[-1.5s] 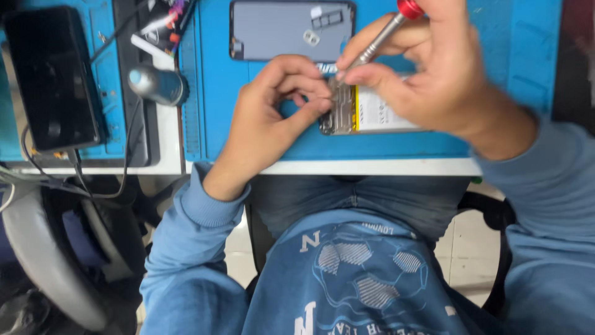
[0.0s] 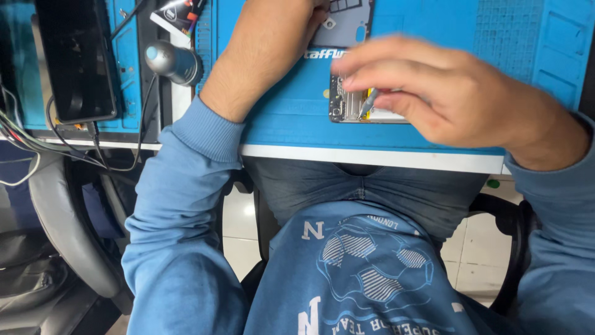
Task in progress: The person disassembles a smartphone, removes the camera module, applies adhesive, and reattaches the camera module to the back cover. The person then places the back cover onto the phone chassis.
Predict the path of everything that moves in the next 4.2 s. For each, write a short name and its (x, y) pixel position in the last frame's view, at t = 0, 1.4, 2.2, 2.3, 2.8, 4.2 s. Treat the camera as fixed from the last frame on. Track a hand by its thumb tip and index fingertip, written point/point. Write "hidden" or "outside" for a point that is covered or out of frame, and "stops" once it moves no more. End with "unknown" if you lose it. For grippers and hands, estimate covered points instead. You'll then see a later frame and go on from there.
silver precision screwdriver with red cap: (370, 100) hidden (377, 89) (406, 57) (416, 46) (414, 46)
left hand: (316, 18)/(319, 7) (332, 63)/(327, 55) (340, 88)/(338, 77) (345, 95)/(341, 84) (349, 97)/(342, 87) (341, 87)/(339, 79)
right hand: (378, 106)/(357, 91) (369, 115)/(348, 103) (372, 104)/(368, 52) (386, 83)/(392, 41) (398, 62)/(437, 2) (398, 62)/(428, 7)

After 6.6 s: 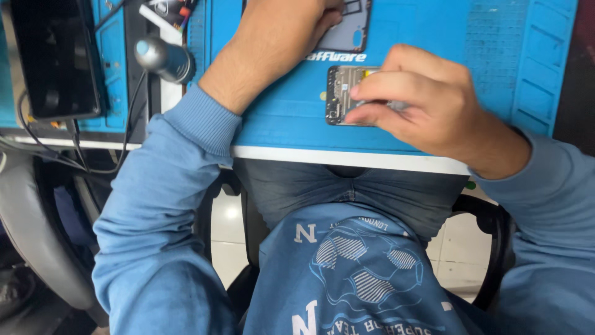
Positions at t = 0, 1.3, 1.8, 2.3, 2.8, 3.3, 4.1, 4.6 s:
silver precision screwdriver with red cap: (389, 106) (362, 113) (437, 30) (423, 11) (440, 11) (419, 23) (411, 27) (375, 29)
left hand: (338, 17)/(335, 5) outside outside outside (346, 79)/(344, 50) (344, 81)/(341, 41) (339, 68)/(338, 36) (326, 59)/(340, 38)
right hand: (351, 126)/(351, 92) (359, 114)/(351, 98) (428, 47)/outside (446, 8)/outside (423, 24)/outside (404, 36)/outside (391, 38)/outside (371, 36)/outside

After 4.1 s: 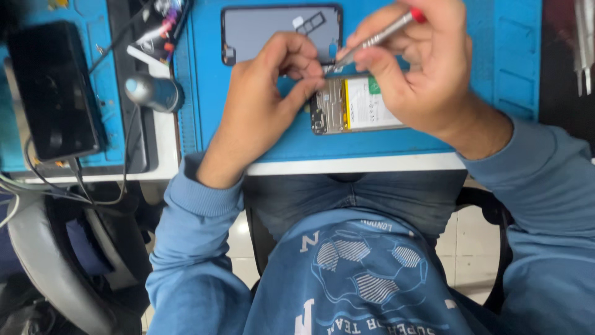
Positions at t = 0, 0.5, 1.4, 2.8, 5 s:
silver precision screwdriver with red cap: (375, 40) (345, 43) (336, 38) (331, 31) (344, 34)
left hand: (318, 82)/(311, 53) (305, 74)/(315, 55) (300, 35)/(291, 29) (298, 30)/(302, 7) (292, 41)/(293, 35)
right hand: (360, 50)/outside (344, 50)/(355, 9) (326, 57)/(322, 23) (330, 54)/(319, 1) (362, 27)/(355, 29)

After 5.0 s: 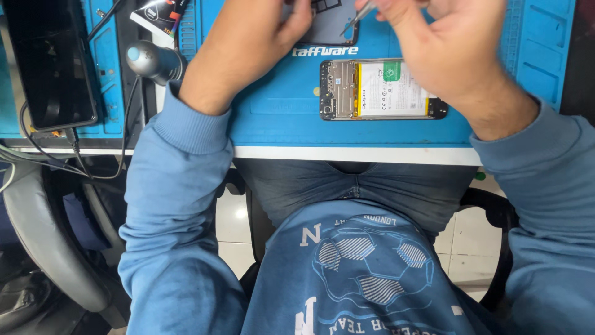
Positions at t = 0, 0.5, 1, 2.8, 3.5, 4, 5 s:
silver precision screwdriver with red cap: (364, 11) (358, 9) hidden (355, 19) (349, 38) (358, 56) (366, 67)
grey-blue phone back cover: (316, 19) (316, 19) (316, 19) (316, 19) (309, 13) (306, 11) outside
left hand: (306, 18)/(308, 11) (332, 26)/(334, 16) (336, 17)/(339, 14) (338, 40)/(336, 25) (306, 49)/(316, 31) (293, 25)/(290, 3) (267, 8)/outside
right hand: (386, 5)/(377, 7) outside/(413, 2) outside (377, 19)/(371, 16) (348, 55)/(343, 36) (364, 69)/(357, 37) (378, 87)/(374, 66)

